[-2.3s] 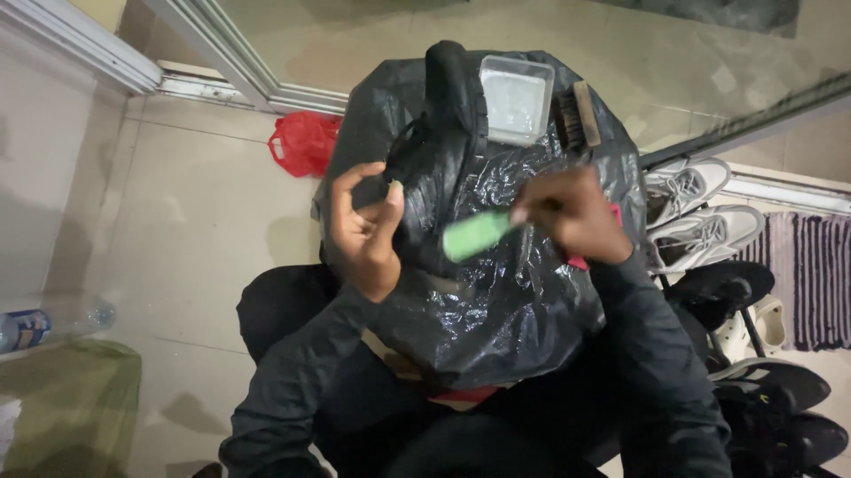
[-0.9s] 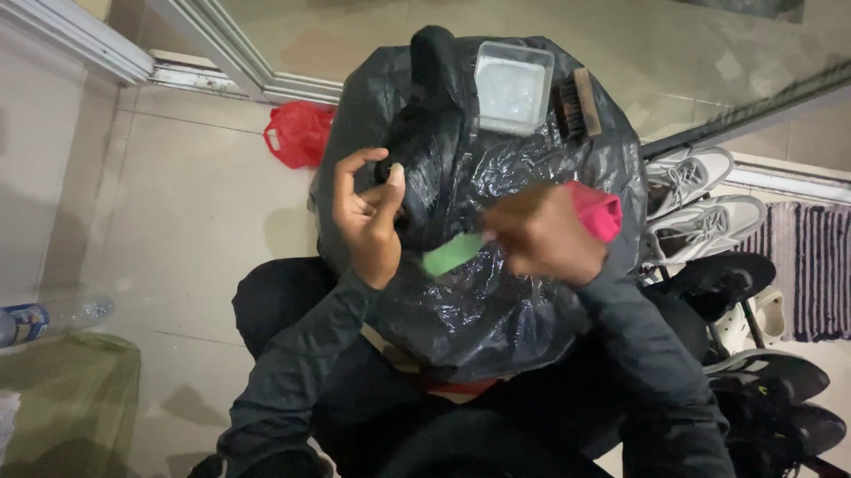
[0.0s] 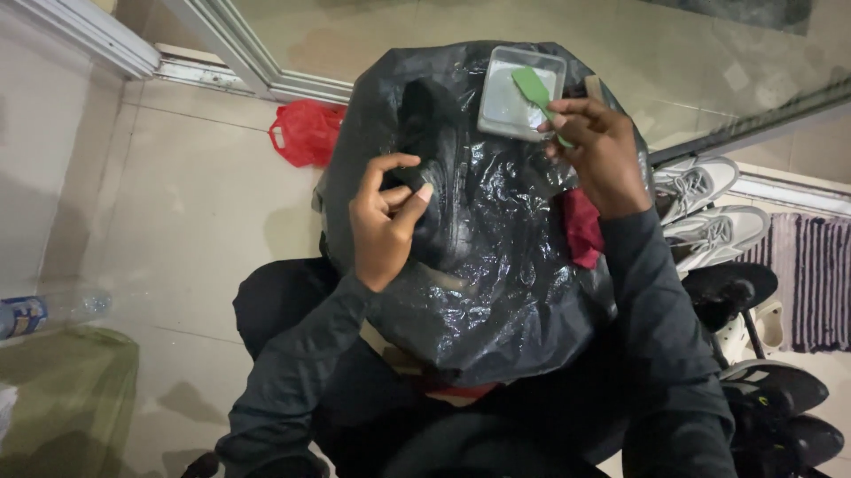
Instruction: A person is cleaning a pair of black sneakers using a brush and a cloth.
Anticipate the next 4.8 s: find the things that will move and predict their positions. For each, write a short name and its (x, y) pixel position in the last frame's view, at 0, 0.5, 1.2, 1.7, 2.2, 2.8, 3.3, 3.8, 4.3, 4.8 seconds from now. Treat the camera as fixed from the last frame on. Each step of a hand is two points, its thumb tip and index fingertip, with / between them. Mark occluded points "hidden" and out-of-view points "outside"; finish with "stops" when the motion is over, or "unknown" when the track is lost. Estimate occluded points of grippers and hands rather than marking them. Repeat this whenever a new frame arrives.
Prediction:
black sneaker: (433, 170) (447, 162) (448, 156) (442, 163) stops
green scrub brush: (543, 104) (554, 97) (562, 139) (499, 241) (516, 198) (512, 197) (488, 234) (490, 247) (515, 196) (484, 243)
left hand: (421, 190)/(415, 167) (469, 205)/(471, 181) (500, 240)/(481, 234) (451, 195)/(440, 219) (451, 197)/(437, 224) (445, 189)/(429, 217) (457, 198)/(442, 232) (460, 201)/(437, 235) (443, 203)/(445, 231) (437, 211)/(451, 178)
right hand: (559, 120)/(553, 106) (568, 133)/(566, 103) (571, 145)/(574, 134) (505, 224)/(511, 226) (525, 187)/(528, 187) (522, 185)/(526, 186) (543, 241)/(517, 218) (507, 224)/(525, 231) (532, 186)/(537, 188) (520, 223)/(522, 233)

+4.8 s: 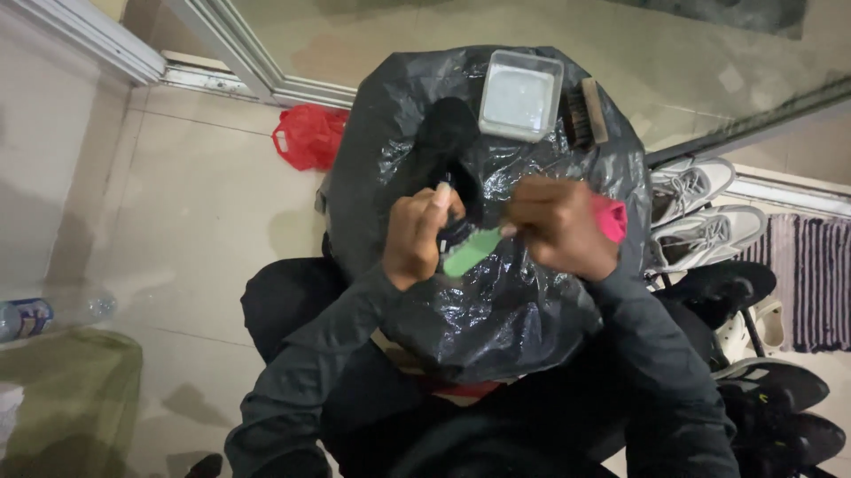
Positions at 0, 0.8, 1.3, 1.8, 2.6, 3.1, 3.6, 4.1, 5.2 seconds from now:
black sneaker: (447, 167) (442, 165) (449, 172) (454, 174) (451, 175) (448, 169) (448, 201) (445, 202) (409, 189)
green scrub brush: (485, 243) (486, 241) (529, 238) (539, 236) (514, 246) (525, 246) (537, 238) (558, 216) (559, 111)
left hand: (438, 212)/(452, 179) (431, 184)/(458, 213) (479, 218)/(477, 243) (467, 244)/(464, 242) (455, 238)/(452, 242) (485, 240)/(467, 232) (500, 218)/(491, 213) (490, 221)/(483, 222) (444, 164)/(433, 188)
right hand: (520, 223)/(522, 233) (535, 254)/(535, 237) (544, 222)/(555, 224) (549, 226)/(559, 225) (542, 227)/(548, 236) (540, 229)/(547, 235) (548, 226)/(552, 222) (568, 201)/(572, 205) (570, 129)/(583, 117)

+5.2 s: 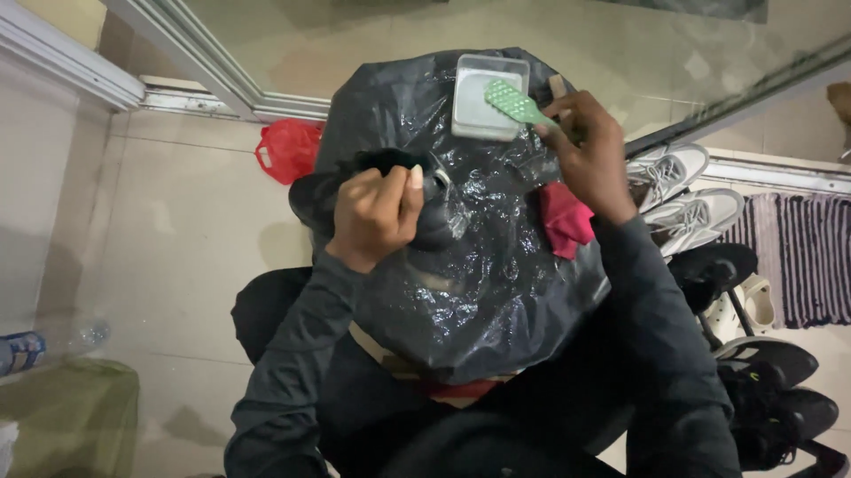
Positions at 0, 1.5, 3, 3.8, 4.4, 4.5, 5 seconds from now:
black sneaker: (382, 199) (405, 182) (387, 192) (390, 196) (394, 198) stops
green scrub brush: (527, 112) (526, 177) (504, 181) (480, 201) (496, 198) (507, 182) (503, 210)
left hand: (414, 172)/(407, 197) (437, 131)/(421, 178) (435, 136)/(424, 183) (428, 166)/(447, 199) (423, 198)/(452, 202) (437, 187)/(451, 194) (435, 231)/(462, 195)
right hand: (539, 129)/(550, 116) (538, 177)/(547, 164) (524, 171)/(538, 182) (491, 191)/(510, 194) (508, 184)/(529, 190) (520, 173)/(540, 178) (523, 193)/(538, 205)

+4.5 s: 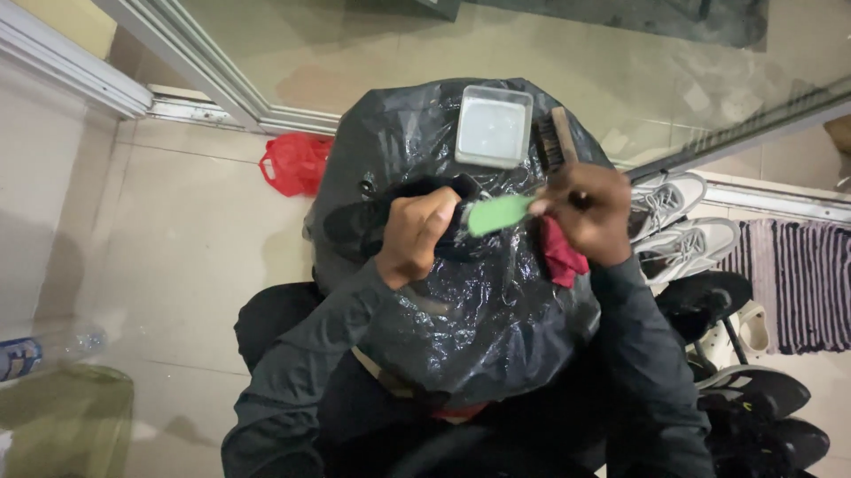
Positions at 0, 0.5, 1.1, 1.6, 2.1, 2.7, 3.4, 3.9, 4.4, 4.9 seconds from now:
black sneaker: (403, 220) (407, 223) (419, 220) (423, 219) (425, 216) (425, 221) (442, 206) (458, 208) (451, 201) (449, 203)
green scrub brush: (515, 208) (510, 236) (500, 241) (520, 230) (528, 215) (510, 223) (530, 203) (507, 230) (536, 207) (485, 238)
left hand: (446, 213)/(460, 219) (443, 257)/(470, 220) (494, 211)/(479, 213) (482, 225)/(470, 222) (477, 210)/(464, 227) (465, 212)/(465, 219) (442, 192)/(444, 216) (430, 190)/(435, 214) (421, 191)/(435, 212) (414, 210)/(416, 181)
right hand: (527, 201)/(546, 206) (529, 220)/(544, 232) (519, 222)/(531, 235) (538, 218)/(552, 220) (544, 208)/(559, 209) (529, 214)/(542, 219) (553, 193)/(566, 201) (526, 218)/(538, 232) (552, 199)/(567, 208) (504, 226)/(512, 237)

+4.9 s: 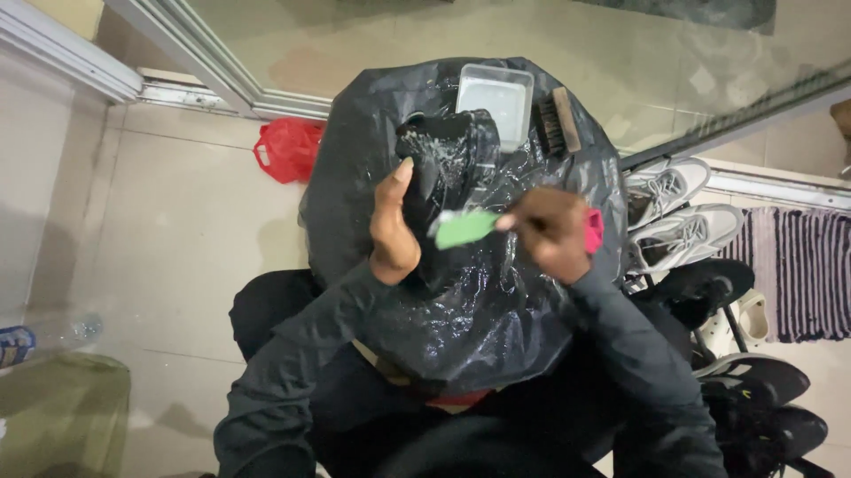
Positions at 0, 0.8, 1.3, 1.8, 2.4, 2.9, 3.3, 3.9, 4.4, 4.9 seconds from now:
black sneaker: (445, 190) (424, 182) (425, 188) (432, 194) (441, 192) (445, 194) (444, 195) (453, 193) (455, 195) (451, 189)
green scrub brush: (483, 226) (515, 182) (518, 115) (515, 116) (580, 106) (484, 202) (508, 172) (506, 185) (473, 218) (504, 192)
left hand: (410, 197)/(411, 167) (395, 176)/(400, 148) (404, 158)/(421, 155) (412, 159)/(438, 168) (407, 161)/(440, 171) (399, 159)/(451, 164) (404, 163)/(463, 163) (405, 165)/(464, 168) (408, 170)/(466, 170) (416, 168)/(467, 148)
right hand: (501, 213)/(510, 224) (539, 177)/(541, 185) (531, 131)/(544, 126) (527, 129)/(543, 123) (609, 119)/(611, 115) (510, 186)/(521, 188) (532, 161)/(549, 165) (530, 161)/(542, 175) (501, 196)/(510, 210) (524, 175)/(543, 181)

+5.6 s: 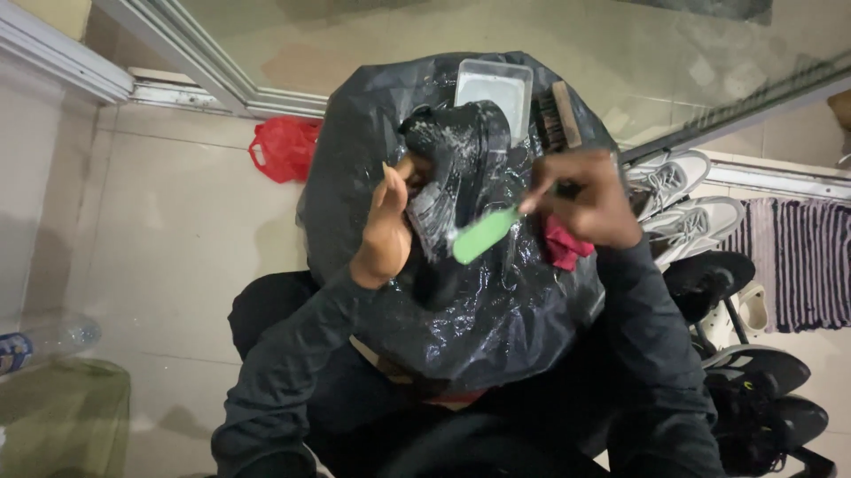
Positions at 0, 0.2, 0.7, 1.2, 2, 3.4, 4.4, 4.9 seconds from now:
black sneaker: (448, 195) (444, 187) (440, 193) (430, 188) (420, 186) (425, 185) (428, 189) (431, 189)
green scrub brush: (499, 224) (512, 190) (488, 233) (520, 166) (516, 114) (542, 137) (501, 189) (507, 152)
left hand: (409, 169)/(442, 138) (390, 173)/(425, 146) (384, 175)/(418, 151) (356, 145)/(377, 128) (362, 150)/(386, 126) (379, 154)/(404, 130) (384, 155)/(406, 132) (384, 163)/(397, 137)
right hand: (517, 202)/(532, 204) (535, 174)/(549, 171) (503, 210)/(520, 215) (560, 147)/(572, 159) (538, 125)/(532, 115) (568, 136)/(571, 132) (528, 161)/(526, 170) (541, 138)/(535, 142)

